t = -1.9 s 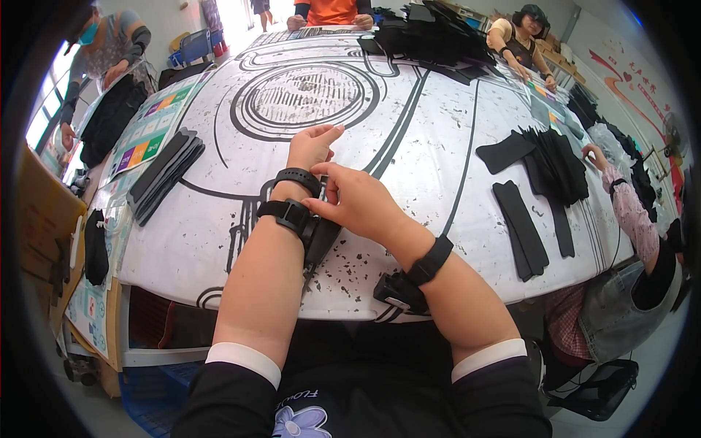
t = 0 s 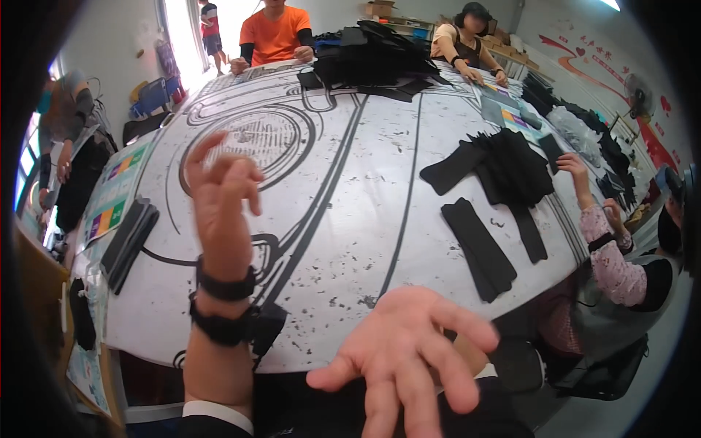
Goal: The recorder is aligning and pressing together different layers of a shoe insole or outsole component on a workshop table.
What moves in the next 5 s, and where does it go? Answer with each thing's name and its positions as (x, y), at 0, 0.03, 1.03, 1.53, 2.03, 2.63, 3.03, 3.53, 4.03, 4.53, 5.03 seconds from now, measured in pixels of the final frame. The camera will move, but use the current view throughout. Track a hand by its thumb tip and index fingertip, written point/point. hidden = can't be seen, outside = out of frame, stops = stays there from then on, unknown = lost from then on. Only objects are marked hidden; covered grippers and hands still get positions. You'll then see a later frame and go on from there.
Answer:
left hand: (235, 172)/(220, 135) (239, 169)/(230, 140) (302, 209)/(306, 204) (306, 214)/(304, 211) (306, 215)/(304, 214) (306, 216)/(303, 217) (305, 216)/(302, 216) (305, 217)/(302, 216) (308, 218)/(303, 217) (307, 218)/(304, 214) (318, 220)/(314, 215)
right hand: (362, 374)/(502, 375) (345, 368)/(485, 389) (309, 214)/(307, 210) (311, 218)/(310, 217) (312, 218)/(310, 217) (311, 220)/(309, 219) (310, 220)/(307, 219) (309, 220)/(306, 220) (312, 217)/(310, 217) (308, 217)/(309, 218) (316, 219)/(316, 221)

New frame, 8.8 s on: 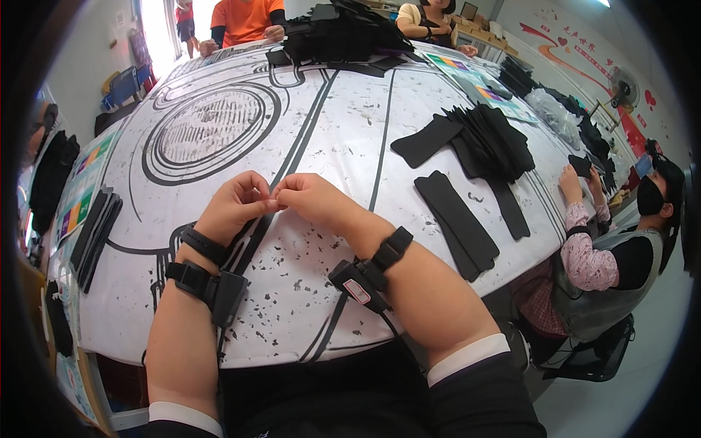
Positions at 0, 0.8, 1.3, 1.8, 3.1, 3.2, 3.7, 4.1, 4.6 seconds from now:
left hand: (275, 205)/(265, 196) (273, 201)/(269, 193) (275, 203)/(268, 197) (275, 204)/(269, 198) (273, 197)/(273, 186) (273, 198)/(272, 186) (270, 193)/(263, 181) (270, 190)/(262, 182) (268, 188)/(262, 182)

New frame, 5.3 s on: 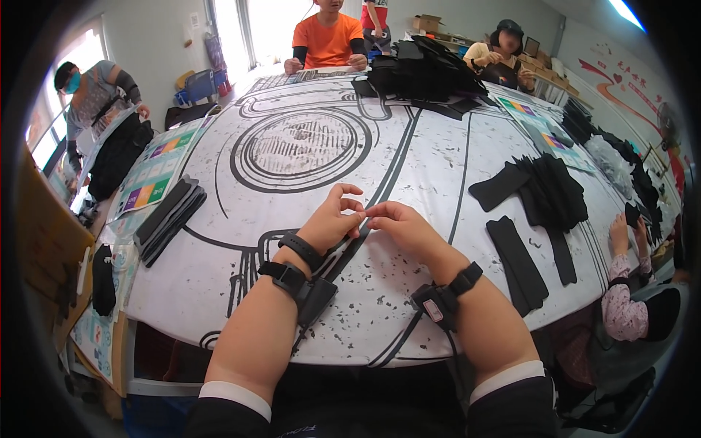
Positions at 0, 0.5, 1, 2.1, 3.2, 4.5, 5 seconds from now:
left hand: (363, 217)/(360, 195) (363, 219)/(360, 197) (363, 220)/(361, 203) (361, 217)/(357, 197) (363, 217)/(359, 205) (370, 208)/(372, 202) (385, 202)/(388, 204)
right hand: (373, 223)/(367, 217) (373, 226)/(368, 221) (372, 225)/(367, 222) (370, 227)/(364, 220) (369, 227)/(363, 222) (401, 192)/(395, 177) outside

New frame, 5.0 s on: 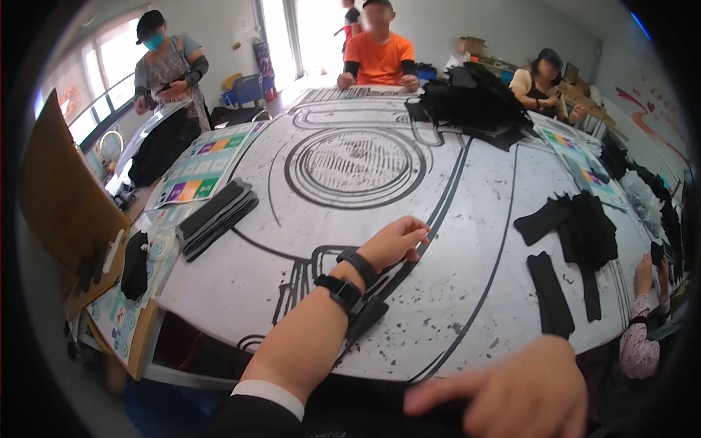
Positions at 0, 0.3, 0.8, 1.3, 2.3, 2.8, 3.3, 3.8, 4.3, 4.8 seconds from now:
left hand: (425, 231)/(427, 232) (409, 237)/(408, 228) (394, 217)/(390, 209) (394, 225)/(391, 217) (407, 234)/(410, 232) (407, 234)/(409, 232) (415, 245)/(410, 239) (414, 251)/(408, 246) stops
right hand: outside (417, 250)/(426, 262) (395, 294)/(369, 282) (433, 238)/(432, 246) (439, 249)/(438, 252) (436, 243)/(432, 249) (426, 253)/(416, 243) (423, 251)/(413, 249) stops

